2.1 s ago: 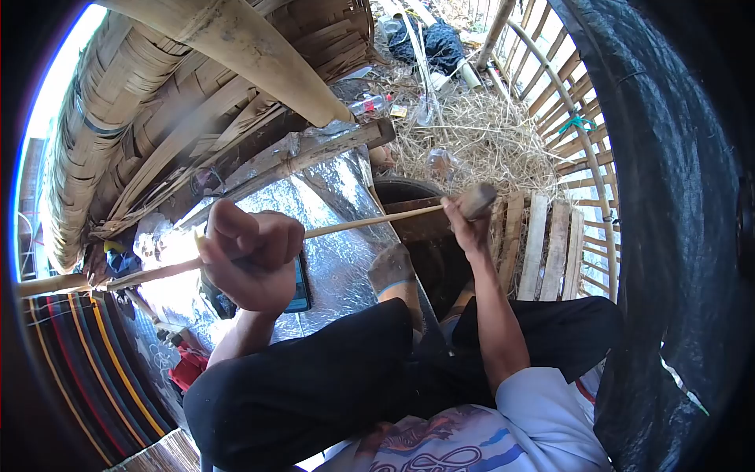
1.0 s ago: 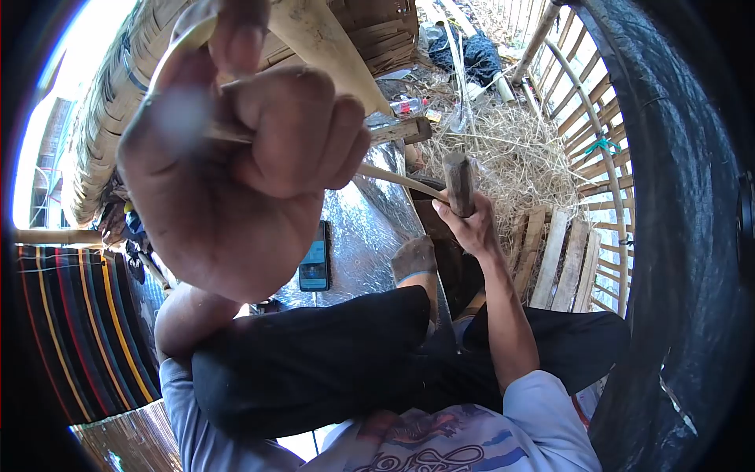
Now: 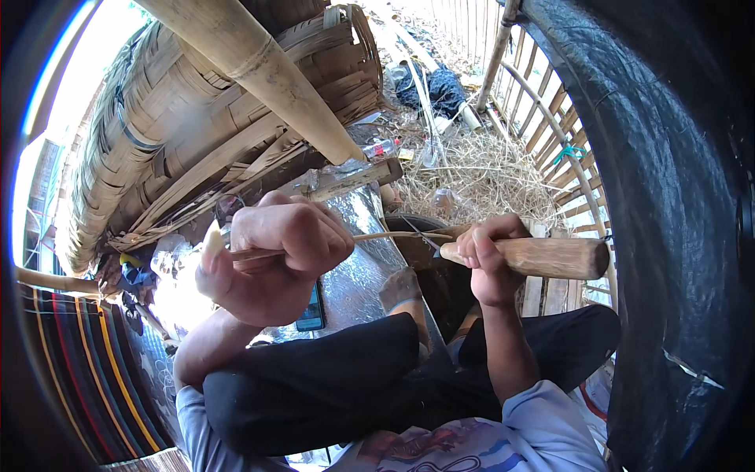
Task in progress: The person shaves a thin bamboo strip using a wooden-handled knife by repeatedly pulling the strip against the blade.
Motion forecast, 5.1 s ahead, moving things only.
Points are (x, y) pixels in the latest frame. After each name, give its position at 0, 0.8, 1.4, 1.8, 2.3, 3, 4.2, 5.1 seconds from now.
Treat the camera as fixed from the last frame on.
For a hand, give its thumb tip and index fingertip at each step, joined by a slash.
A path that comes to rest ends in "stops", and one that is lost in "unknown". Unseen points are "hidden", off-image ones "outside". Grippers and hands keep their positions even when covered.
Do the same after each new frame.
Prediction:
thin bamboo strip: (363, 237) (363, 245) (328, 213) (321, 197) (352, 215) (359, 213) (385, 223) (403, 199)
wooden-handled knife: (507, 255) (514, 227) (503, 220) (511, 227) (524, 231) (522, 249) (486, 241) (490, 229)
left hand: (201, 258)/(304, 279) (249, 291)/(311, 308) (200, 201)/(274, 212) (211, 145)/(243, 195) (209, 180)/(255, 226) (190, 204)/(271, 235) (197, 232)/(272, 245) (286, 245)/(286, 262)
right hand: (477, 232)/(483, 235) (499, 210)/(499, 215) (493, 201)/(499, 206) (512, 201)/(514, 202) (522, 206)/(525, 207) (546, 234)/(542, 239) (475, 228)/(478, 235) (478, 223)/(483, 229)

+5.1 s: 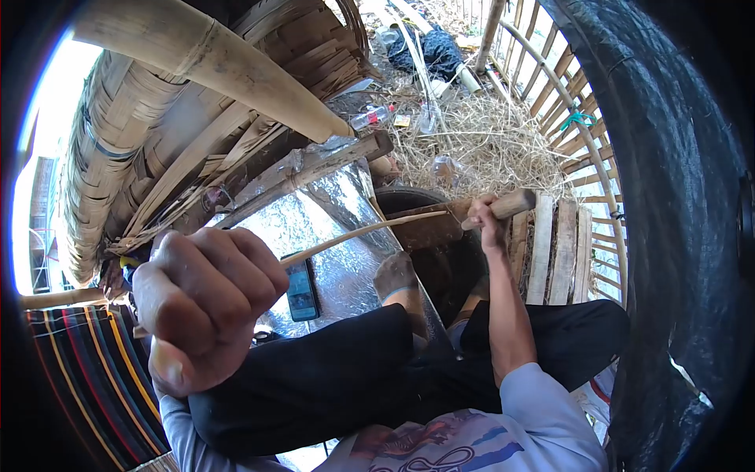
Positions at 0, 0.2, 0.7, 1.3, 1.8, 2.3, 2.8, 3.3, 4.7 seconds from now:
thin bamboo strip: (336, 241) (354, 229) (360, 226) (377, 225) (372, 230) (376, 215) stops
left hand: (157, 375)/(201, 338) (187, 402)/(219, 352) (233, 417)/(234, 356) (247, 404)/(240, 357) (231, 400)/(225, 348) (213, 372)/(217, 338) (218, 361)/(220, 331) (215, 362)/(222, 334) (213, 378)/(223, 339)
right hand: (477, 205)/(482, 211) (454, 204)/(462, 210) (470, 200)/(476, 209) (460, 206)/(470, 212) (483, 195)/(486, 204) (475, 197)/(482, 208) (485, 198)/(487, 208) (472, 202)/(479, 210) (487, 196)/(490, 208)

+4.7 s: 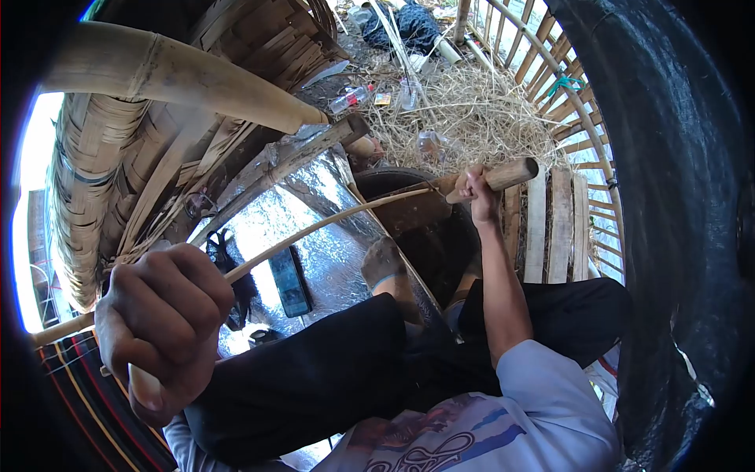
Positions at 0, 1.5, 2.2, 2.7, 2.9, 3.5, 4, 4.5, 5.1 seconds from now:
thin bamboo strip: (301, 235) (292, 228) (296, 229) (291, 219) (291, 221) (293, 223) (283, 220) (276, 220) (314, 285)
wooden-handled knife: (484, 183) (482, 185) (469, 191) (482, 180) (463, 191) (469, 193) (464, 254) (489, 249) (537, 208)
left hand: (149, 418)/(170, 374) (135, 361)/(160, 351) (115, 334)/(145, 337) (106, 312)/(140, 326) (108, 318)/(139, 325) (108, 315)/(140, 320) (80, 255)/(131, 298) (51, 297)/(126, 311) (122, 455)/(188, 401)
right hand: (469, 172)/(474, 185) (471, 172)/(475, 185) (451, 186)/(462, 191) (466, 166)/(474, 178) (442, 186)/(452, 191) (446, 186)/(453, 192) (425, 258)/(436, 254) (516, 260)/(480, 256) (576, 202)/(526, 214)

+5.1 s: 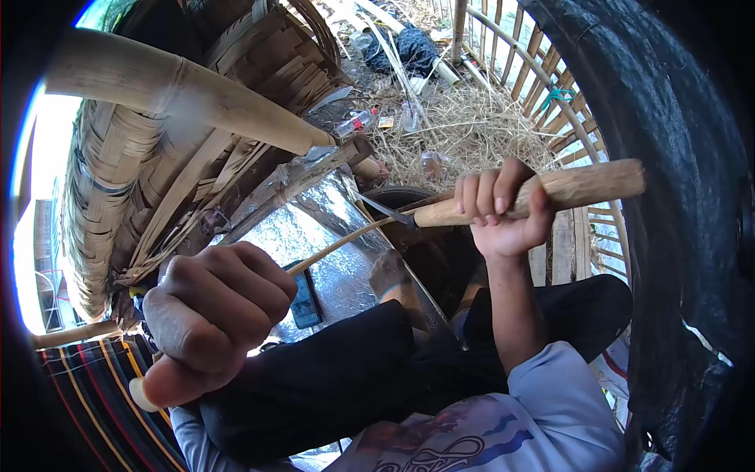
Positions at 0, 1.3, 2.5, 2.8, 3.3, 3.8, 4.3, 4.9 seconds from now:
thin bamboo strip: (330, 248) (283, 241) (299, 239) (303, 239) (309, 246) (294, 238) (298, 239) (309, 238)
wooden-handled knife: (513, 199) (495, 212) (471, 225) (482, 227) (468, 224) (488, 266) (475, 254) (478, 258)
left hand: (141, 383)/(214, 352) (98, 258)/(166, 281) (112, 258)/(178, 282) (118, 249)/(181, 280) (117, 251)/(183, 283) (125, 245)/(185, 278) (129, 230)/(174, 262) (136, 238)/(181, 273)
right hand: (544, 190)/(506, 207) (479, 184)/(476, 190) (437, 209)/(454, 217) (471, 210)/(472, 215) (445, 209)/(451, 217) (496, 259)/(491, 259) (461, 238)/(463, 241) (470, 249)/(470, 246)

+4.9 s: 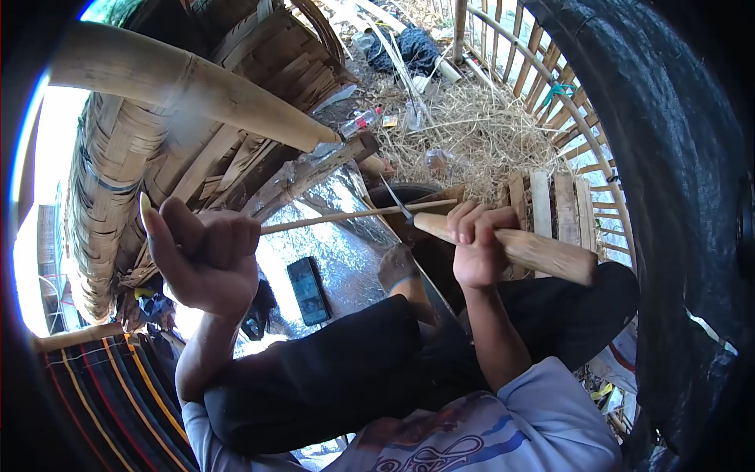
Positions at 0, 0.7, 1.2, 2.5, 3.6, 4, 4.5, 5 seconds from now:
thin bamboo strip: (323, 219) (328, 221) (334, 227) (358, 206) (380, 213) (377, 215) (376, 209) (371, 209)
wooden-handled knife: (490, 241) (481, 222) (497, 213) (481, 181) (481, 156) (493, 148) (466, 163) (488, 159)
left hand: (147, 218)/(192, 254) (154, 209)/(190, 245) (142, 240)/(187, 272) (141, 328)/(225, 336) (186, 374)/(241, 339) (191, 373)/(242, 340) (197, 364)/(234, 329) (170, 299)/(226, 320)
right hand: (482, 231)/(480, 230) (455, 211)/(469, 219) (486, 197)/(490, 204) (463, 170)/(471, 180) (458, 155)/(463, 165) (472, 141)/(477, 149) (444, 167)/(454, 177) (460, 154)/(467, 164)

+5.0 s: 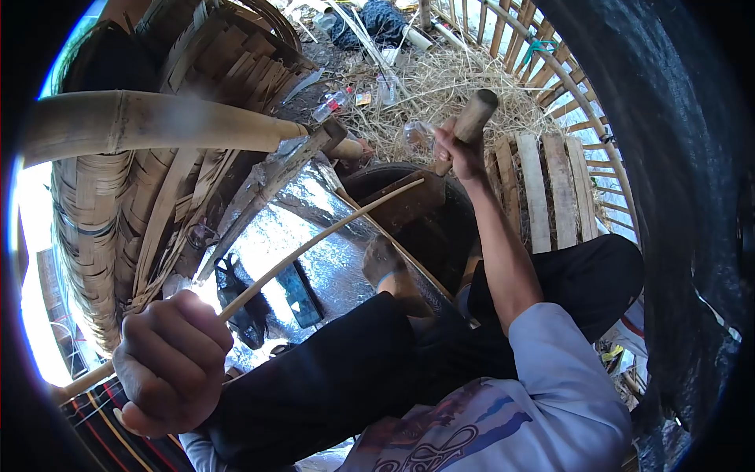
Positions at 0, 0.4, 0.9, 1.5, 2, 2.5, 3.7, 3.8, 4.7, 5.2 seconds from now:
thin bamboo strip: (295, 254) (292, 250) (279, 246) (274, 250) (272, 250) (261, 248) (267, 264) (267, 264) (284, 258) (273, 256)
wooden-handled knife: (462, 135) (461, 137) (451, 150) (453, 156) (448, 150) (445, 161) (461, 187) (469, 183) (443, 186) (445, 178)
left hand: (117, 414)/(177, 397) (112, 402)/(172, 389) (91, 340)/(147, 360) (90, 340)/(151, 359) (93, 344)/(149, 354) (82, 322)/(138, 345) (86, 388)/(150, 366) (84, 389)/(149, 366) (86, 392)/(157, 373) (87, 374)/(155, 364)
right hand: (429, 133)/(440, 143) (430, 138)/(442, 149) (427, 146)/(434, 154) (428, 149)/(434, 157) (419, 149)/(426, 158) (422, 156)/(434, 165) (440, 175)/(446, 189) (449, 169)/(454, 184) (423, 177)/(433, 184) (419, 178)/(425, 190)

